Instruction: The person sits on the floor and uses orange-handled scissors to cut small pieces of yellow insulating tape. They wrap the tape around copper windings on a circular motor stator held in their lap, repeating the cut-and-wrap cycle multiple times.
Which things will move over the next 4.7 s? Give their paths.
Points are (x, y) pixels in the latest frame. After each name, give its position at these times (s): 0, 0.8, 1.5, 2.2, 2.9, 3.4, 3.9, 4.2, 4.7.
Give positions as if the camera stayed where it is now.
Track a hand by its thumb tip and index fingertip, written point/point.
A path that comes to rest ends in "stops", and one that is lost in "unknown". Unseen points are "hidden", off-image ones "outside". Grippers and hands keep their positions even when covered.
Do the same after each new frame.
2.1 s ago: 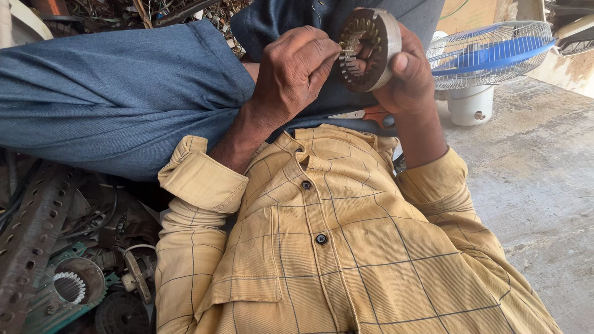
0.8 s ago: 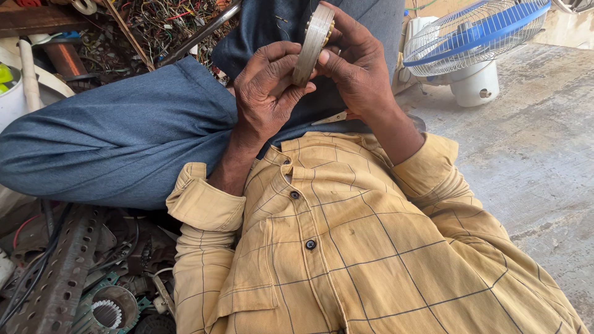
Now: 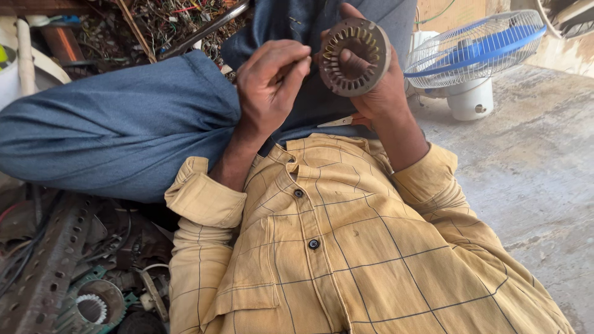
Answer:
round slotted metal motor stator: (355, 58) (349, 61) (390, 37) (377, 52) (367, 58) (372, 51) (339, 110) (341, 65) (332, 68)
orange-handled scissors: (349, 121) (349, 121) (359, 116) (290, 40) (303, 38) (314, 71) (351, 38) (262, 58) (263, 59)
left hand: (310, 65)/(308, 49) (313, 63)/(316, 54) (338, 125)/(340, 108) (325, 41)/(322, 32) (341, 41)/(338, 37) (347, 63)/(341, 53) (373, 69)/(367, 55) (295, 55)/(290, 44) (297, 56)/(293, 48)
right hand: (344, 55)/(347, 9) (338, 59)/(340, 13) (380, 29)/outside (370, 42)/(382, 1) (365, 52)/(375, 15) (355, 49)/(385, 12) (317, 121)/(308, 87) (332, 57)/(313, 34) (329, 55)/(318, 32)

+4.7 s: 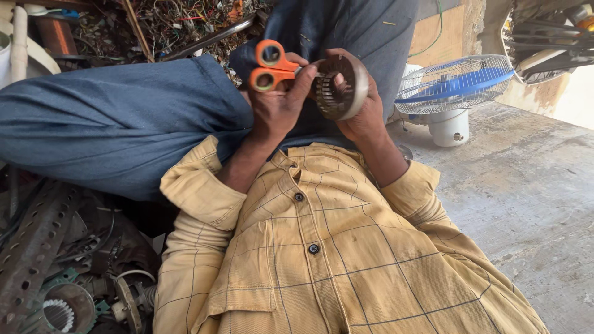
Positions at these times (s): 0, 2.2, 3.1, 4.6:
round slotted metal motor stator: (340, 86) (386, 63) stops
orange-handled scissors: (280, 68) hidden (348, 136) (305, 95)
small yellow insulating tape piece: hidden (278, 10) (275, 42) (294, 52)
left hand: (311, 70)/(309, 62) (268, 30)/(270, 10) (271, 41)/(269, 22) (294, 48)/(291, 44)
right hand: (339, 75)/(331, 52) (301, 23)/(296, 20) (326, 93)/(328, 86) (313, 123)/(304, 83)

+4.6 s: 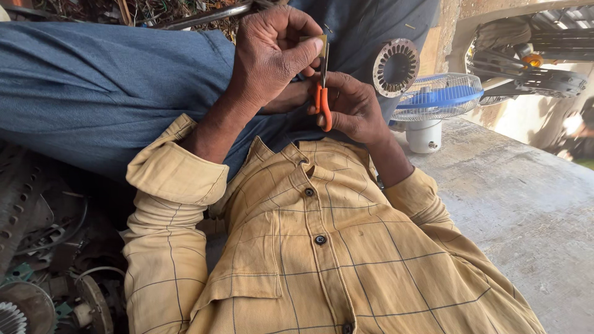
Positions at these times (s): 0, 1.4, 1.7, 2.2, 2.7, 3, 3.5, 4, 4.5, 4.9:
orange-handled scissors: (323, 91) (326, 86) (328, 85) (329, 84) (348, 86) (357, 136) (367, 154) stops
small yellow insulating tape piece: (318, 45) (323, 43) (325, 46) (327, 49) (321, 43) (316, 30) (348, 102) (343, 108) (350, 109) (354, 99)
left hand: (320, 40)/(317, 36) (322, 39)/(320, 31) (323, 40)/(322, 34) (324, 43)/(323, 36) (319, 39)/(318, 30) (315, 39)/(319, 20) (341, 103)/(345, 94) (330, 110)/(332, 103) (348, 112)/(352, 106) (350, 101)/(351, 95)
right hand: (324, 121)/(319, 79) (322, 115)/(321, 77) (322, 113)/(321, 74) (325, 111)/(321, 74) (332, 114)/(338, 72) (360, 156)/(355, 137) (350, 103)/(349, 98) (348, 118)/(353, 110) (353, 112)/(350, 106) (358, 102)/(353, 100)

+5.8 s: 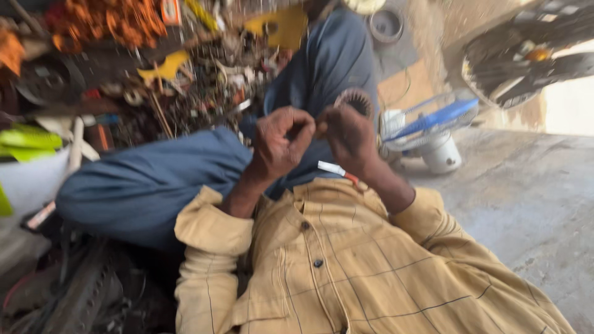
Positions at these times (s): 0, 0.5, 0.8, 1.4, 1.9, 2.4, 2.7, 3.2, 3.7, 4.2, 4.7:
orange-handled scissors: (345, 174) (345, 174) (345, 174) (345, 174) (345, 174) (345, 174) (345, 174) (345, 174) (350, 171) (347, 161) (325, 134)
small yellow insulating tape piece: (319, 127) (315, 122) (312, 120) hidden hidden hidden hidden (342, 138) (310, 91) (307, 93) (312, 101)
left hand: (312, 126)/(309, 124) (311, 119)/(306, 118) (314, 123)/(308, 121) (347, 169)/(351, 172) (370, 249)/(375, 283) (348, 243)/(349, 266) (372, 198)/(370, 181) (334, 141)/(353, 122) (305, 91)/(305, 76) (307, 94)/(306, 81) (314, 97)/(312, 91)
right hand: (325, 129)/(321, 124) (319, 121)/(321, 117) (320, 121)/(319, 118) (379, 250)/(347, 205) (396, 330)/(351, 285) (380, 320)/(351, 291) (365, 298)/(348, 278) (335, 147)/(342, 131) (354, 174)/(350, 165) (354, 177)/(343, 150) (328, 162)/(315, 124)

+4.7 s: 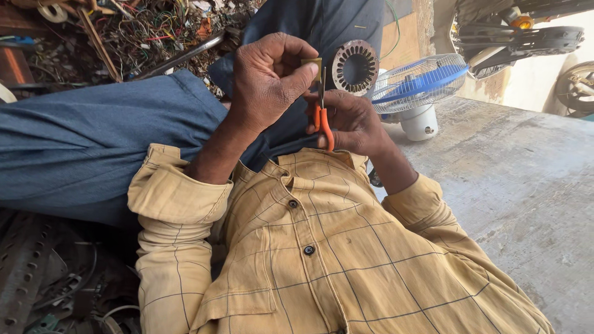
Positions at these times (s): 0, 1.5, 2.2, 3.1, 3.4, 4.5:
orange-handled scissors: (322, 111) (324, 105) (328, 112) (346, 159) stops
small yellow insulating tape piece: (312, 69) (317, 76) (324, 91) (333, 91) (333, 91) (336, 105)
left hand: (315, 65)/(314, 56) (318, 75)/(319, 68) (321, 83)/(322, 80) (322, 90)/(321, 78) (323, 95)/(324, 77) (333, 107)/(334, 103)
right hand: (320, 144)/(311, 97) (318, 130)/(313, 92) (321, 138)/(318, 101) (332, 126)/(337, 111) (342, 101)/(342, 90) (339, 106)/(335, 101)

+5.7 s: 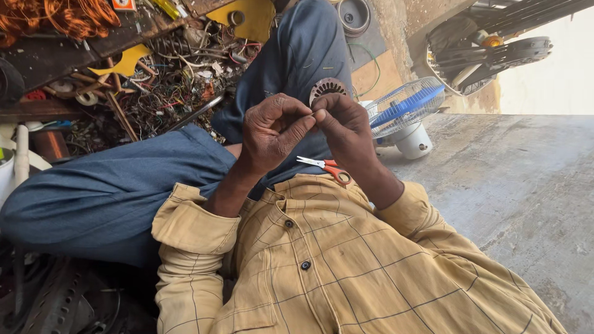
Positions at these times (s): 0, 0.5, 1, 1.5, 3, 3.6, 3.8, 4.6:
small yellow insulating tape piece: (314, 114) (312, 116) hidden hidden (319, 114) (298, 116) (300, 120) (312, 121)
left hand: (311, 121)/(309, 115) (307, 120)/(306, 116) (324, 174)/(329, 168) (328, 316)/(359, 326) (316, 120)/(309, 106) (290, 118)/(288, 116) (296, 119)/(294, 117) (314, 126)/(313, 114)
right hand: (319, 114)/(318, 113) (317, 120)/(317, 116) (340, 156)/(349, 141) (363, 207)/(377, 203) (330, 118)/(333, 108) (303, 122)/(305, 110) (308, 121)/(307, 114) (316, 127)/(318, 121)

